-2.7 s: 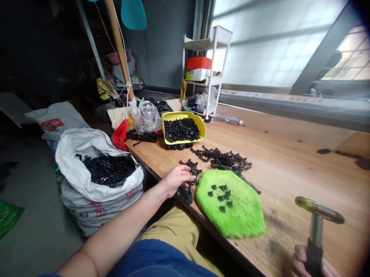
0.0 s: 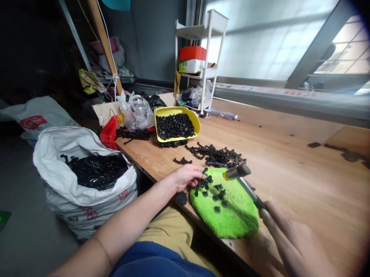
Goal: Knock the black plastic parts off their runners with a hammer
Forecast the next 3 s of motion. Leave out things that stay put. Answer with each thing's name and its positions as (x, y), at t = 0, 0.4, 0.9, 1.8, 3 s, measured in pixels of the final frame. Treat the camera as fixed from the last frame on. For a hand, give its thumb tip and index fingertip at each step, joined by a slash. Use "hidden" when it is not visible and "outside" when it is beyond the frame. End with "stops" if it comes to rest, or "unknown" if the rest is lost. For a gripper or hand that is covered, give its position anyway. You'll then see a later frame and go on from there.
hammer with yellow-tipped head: (250, 192) (245, 199) (229, 202) (228, 202) (254, 210)
right hand: (265, 215)/(256, 205) (263, 224)/(254, 210) (250, 224)/(246, 218) (246, 220)/(246, 227) (275, 236)/(264, 225)

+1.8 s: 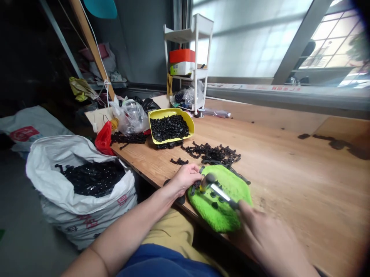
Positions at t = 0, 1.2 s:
hammer with yellow-tipped head: (224, 197) (249, 202)
bunch of black plastic runners: (198, 183) (204, 178)
right hand: (241, 212)/(242, 218) (268, 224)/(259, 215)

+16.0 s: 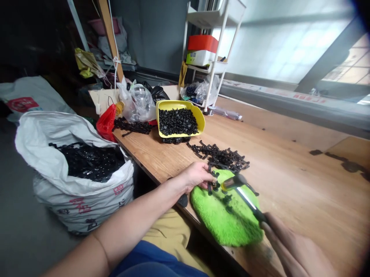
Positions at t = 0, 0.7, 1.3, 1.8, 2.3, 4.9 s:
hammer with yellow-tipped head: (249, 203) (251, 203) (243, 197) (264, 204) hidden (265, 212)
left hand: (217, 181)/(215, 176) (217, 180)/(215, 175) (217, 180)/(214, 174) (216, 178)/(214, 173) (218, 181)/(214, 172) (225, 181)/(225, 183)
right hand: (269, 241)/(261, 219) (272, 241)/(263, 225) (264, 217)/(257, 210) (276, 251)/(272, 222) unknown

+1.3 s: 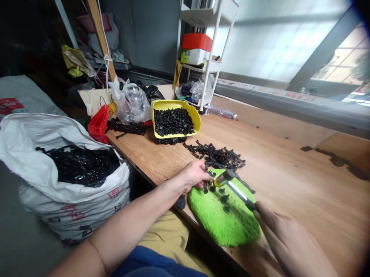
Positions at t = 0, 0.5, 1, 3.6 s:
hammer with yellow-tipped head: (242, 197) (262, 203) hidden (263, 211)
bunch of black plastic runners: (208, 180) (209, 179) (210, 179) (217, 183)
left hand: (216, 180)/(212, 174) (214, 179)/(212, 173) (217, 181)/(213, 173) (224, 181)/(223, 184)
right hand: (262, 217)/(255, 210) (275, 250)/(270, 221) unknown

